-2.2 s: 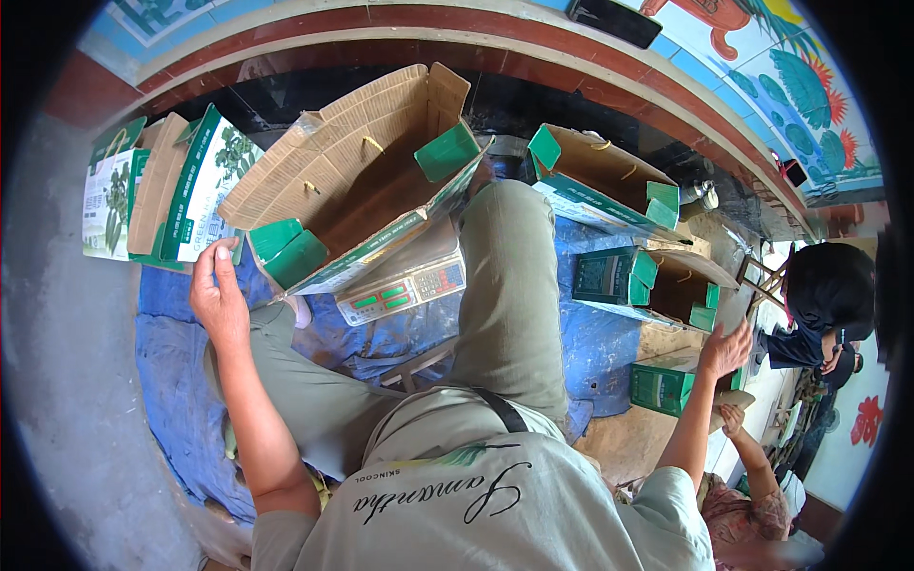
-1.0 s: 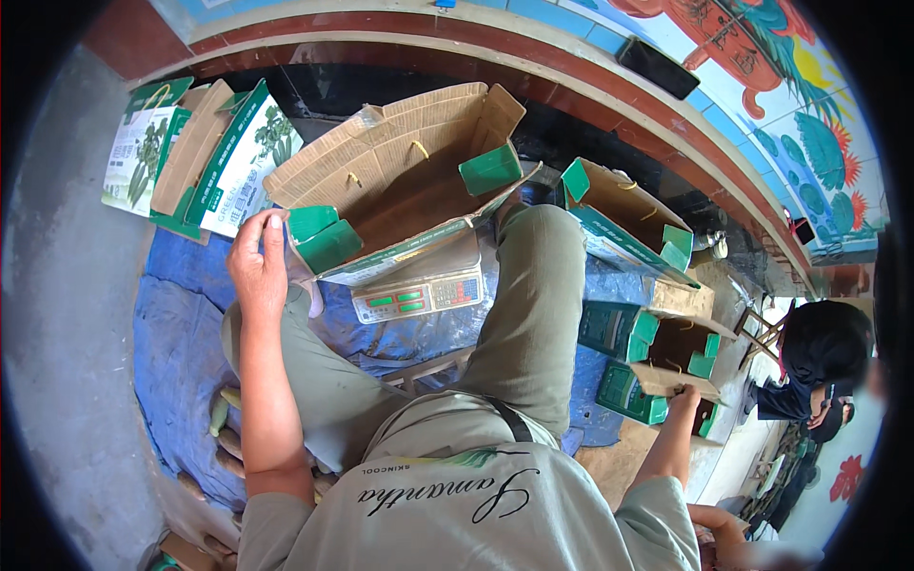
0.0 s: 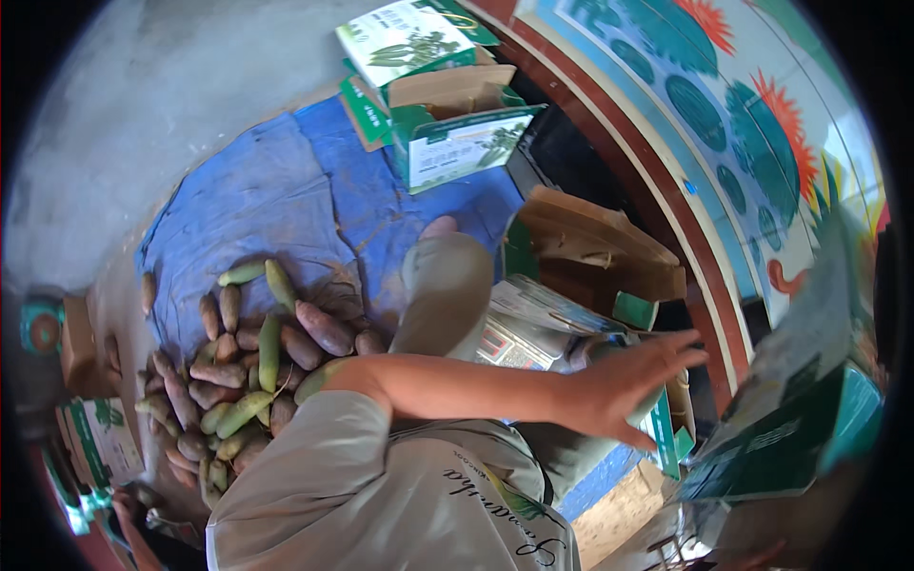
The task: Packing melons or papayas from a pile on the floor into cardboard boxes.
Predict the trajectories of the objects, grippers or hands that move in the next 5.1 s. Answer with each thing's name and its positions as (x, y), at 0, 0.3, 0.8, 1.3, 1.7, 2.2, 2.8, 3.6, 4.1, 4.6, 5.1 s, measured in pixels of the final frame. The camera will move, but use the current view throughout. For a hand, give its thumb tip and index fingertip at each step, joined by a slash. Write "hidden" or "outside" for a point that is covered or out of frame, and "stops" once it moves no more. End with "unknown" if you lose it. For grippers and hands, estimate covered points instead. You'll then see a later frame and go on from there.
pair of open green cardboard boxes: (793, 407) (702, 177) (338, 119) (337, 159) (350, 154) (366, 164) (368, 180) stops
long green papaya with pointed tip: hidden hidden hidden (335, 416) (335, 416) (335, 416) (335, 416) (335, 416) (346, 405) (346, 393) (345, 379)
left hand: (648, 446)/(696, 343) (673, 362)/(604, 200) (339, 240)/(284, 222) (295, 226)/(277, 230) (339, 218)/(305, 215) (306, 219)/(304, 212) (307, 305)/(298, 303) (336, 392)/(327, 392) (343, 407)/(336, 400) (352, 410)/(347, 403) (355, 411)/(345, 398)
right hand: (784, 537)/(790, 537) (853, 321)/(863, 294) (390, 112)/(394, 104) (342, 171)/(338, 166) (368, 188)/(373, 171) (526, 268)/(529, 251) (576, 307)/(581, 282) (573, 321)/(568, 296) (579, 315)/(571, 291) (578, 321)/(569, 293) (577, 324)/(568, 295)

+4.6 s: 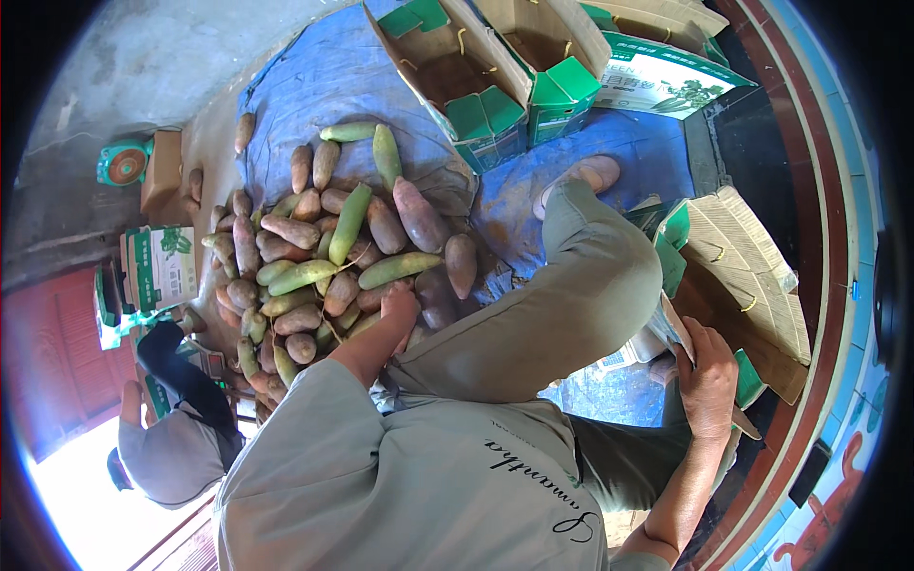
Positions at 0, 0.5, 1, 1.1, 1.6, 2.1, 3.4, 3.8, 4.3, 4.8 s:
long green papaya with pointed tip: (407, 295) (409, 284) (413, 270) (427, 244) (516, 132) (800, 257) hidden hidden hidden hidden
left hand: (412, 305)/(411, 295) (415, 309)/(410, 291) (404, 249)/(397, 222) (403, 235)/(395, 206) (418, 115)/(396, 97) (669, 138)/(660, 81) (726, 300)/(730, 285) (638, 174)/(639, 163) (424, 242)/(422, 233) (414, 279)/(404, 279)
right hand: (686, 356)/(695, 320) (683, 358)/(694, 322) (688, 365)/(702, 348) (695, 367)/(706, 354) (703, 362)/(702, 358) (697, 351)/(695, 345) (701, 348)/(699, 345) (696, 347)/(698, 346) (688, 350)/(695, 341) (696, 358)/(699, 339)

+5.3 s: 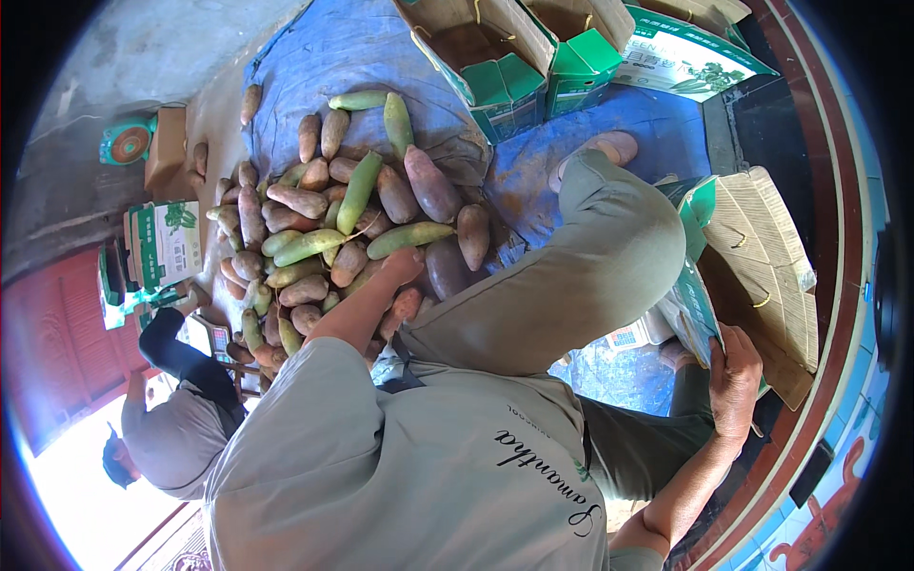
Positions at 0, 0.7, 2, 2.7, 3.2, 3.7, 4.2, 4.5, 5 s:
curved green papaya: (410, 237) (419, 233) (460, 162) (744, 298) (739, 305) hidden hidden hidden hidden
left hand: (424, 263)/(420, 259) (404, 258)/(387, 232) (423, 181)/(392, 155) (741, 284)/(732, 235) (756, 264)/(762, 244) (457, 138)/(456, 129) (381, 244)/(376, 238) (363, 245)/(356, 232) (365, 252)/(364, 238)
right hand: (720, 341)/(721, 326) (729, 335)/(727, 320) (699, 335)/(705, 328) (700, 329)/(700, 325) (703, 327)/(701, 321) (705, 330)/(708, 321) (715, 326)/(717, 313) (720, 325)/(722, 312) (724, 319)/(726, 306)

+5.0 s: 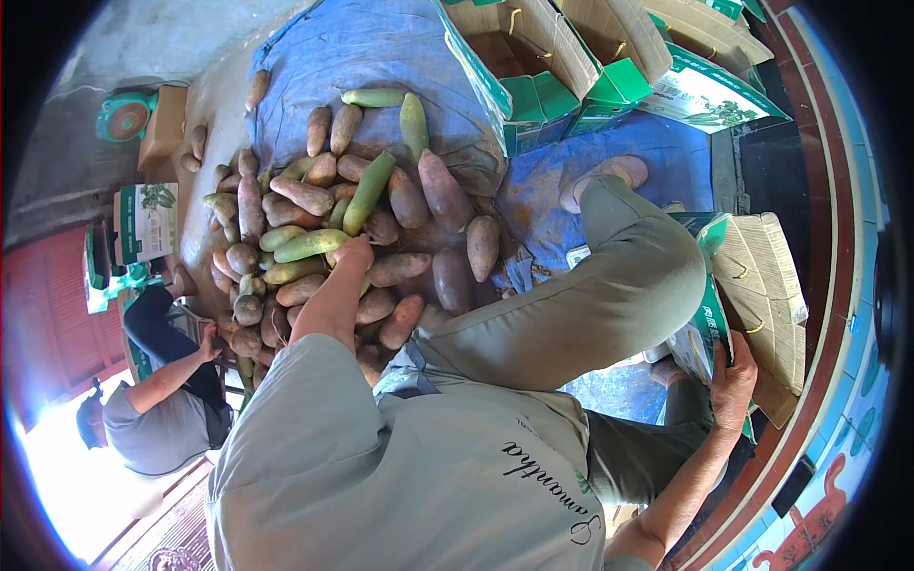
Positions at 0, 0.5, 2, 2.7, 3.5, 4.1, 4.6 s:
yellow-green papaya: (311, 246) (311, 245) (850, 364) hidden hidden hidden hidden
right hand: (725, 344)/(727, 332) (725, 342)/(728, 331) (694, 347)/(702, 342) (705, 345)/(703, 338) (712, 345)/(715, 335) stops

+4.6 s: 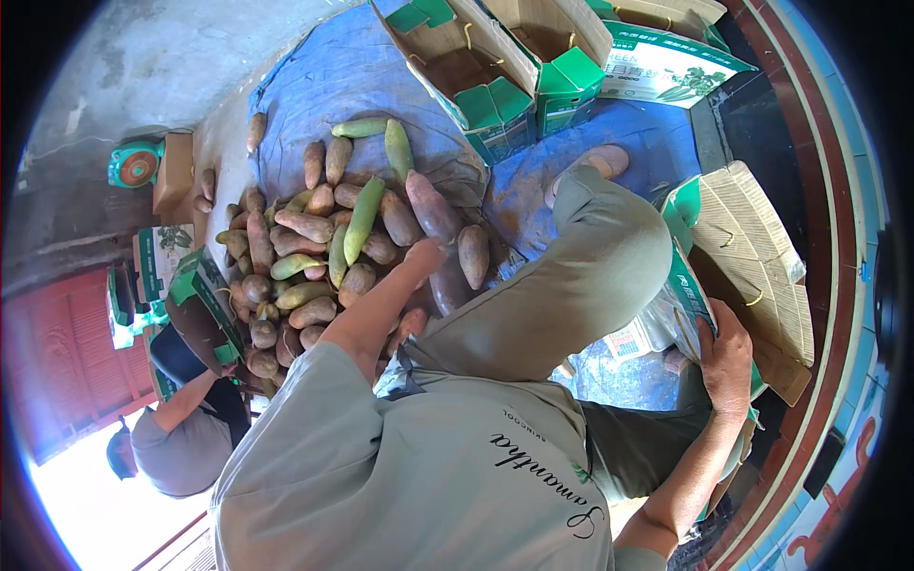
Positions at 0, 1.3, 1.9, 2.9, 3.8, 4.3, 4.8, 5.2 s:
brown tapered papaya: (474, 256) (476, 271) (472, 234) (750, 315) hidden hidden hidden hidden
left hand: (446, 253)/(444, 247) (463, 288)/(475, 254) (458, 249)/(445, 209) (719, 304)/(738, 248) (430, 219)/(427, 207) (412, 284)/(411, 279) (413, 281)/(410, 273) (421, 287)/(422, 273)
right hand: (707, 320)/(710, 305) (703, 326)/(709, 307) (692, 327)/(700, 315) (693, 327)/(689, 321) (704, 325)/(706, 322) (713, 322)/(715, 314) (716, 319)/(719, 309) (720, 317)/(725, 309)

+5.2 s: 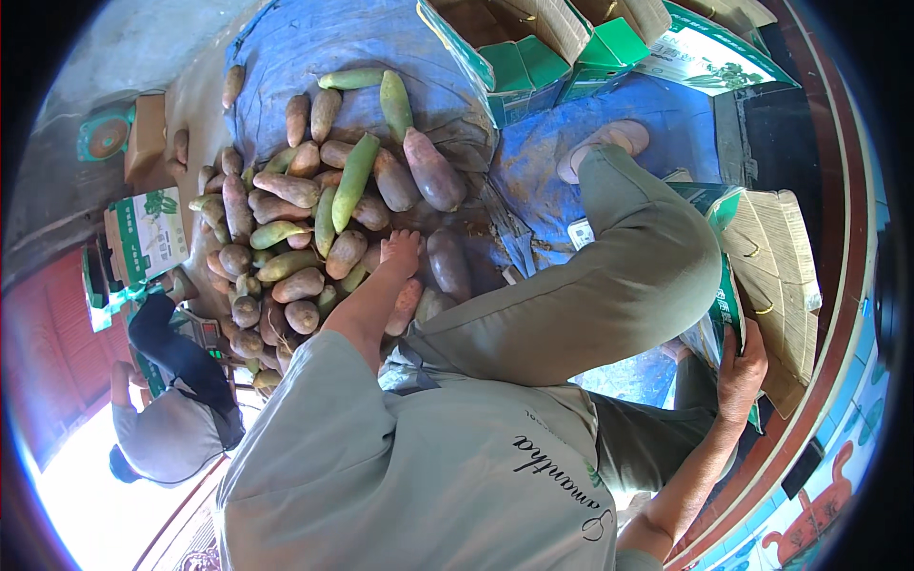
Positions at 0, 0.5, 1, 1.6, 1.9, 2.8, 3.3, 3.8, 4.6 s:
plump brown papaya: (346, 254) (346, 254) (353, 244) (360, 246) (387, 236) (776, 235) (742, 318) hidden hidden
reddish-brown oblong papaya: (390, 254) (393, 259) (399, 265) (399, 265) (399, 265) (399, 265) (399, 265) (399, 265) (408, 263)
left hand: (415, 253)/(417, 238) (419, 270)/(422, 257) (366, 252)/(343, 233) (376, 260)/(351, 237) (404, 256)/(381, 220) (740, 240)/(761, 138) (767, 288)/(772, 234) (540, 107)/(551, 85) (418, 257)/(415, 246)
right hand: (736, 328)/(741, 321) (738, 327)/(742, 320) (742, 326)/(744, 319) (739, 321)/(745, 311) (734, 320)/(742, 313) (695, 339)/(701, 335) (693, 341)/(701, 333) (710, 343)/(710, 342) (720, 338)/(726, 333)

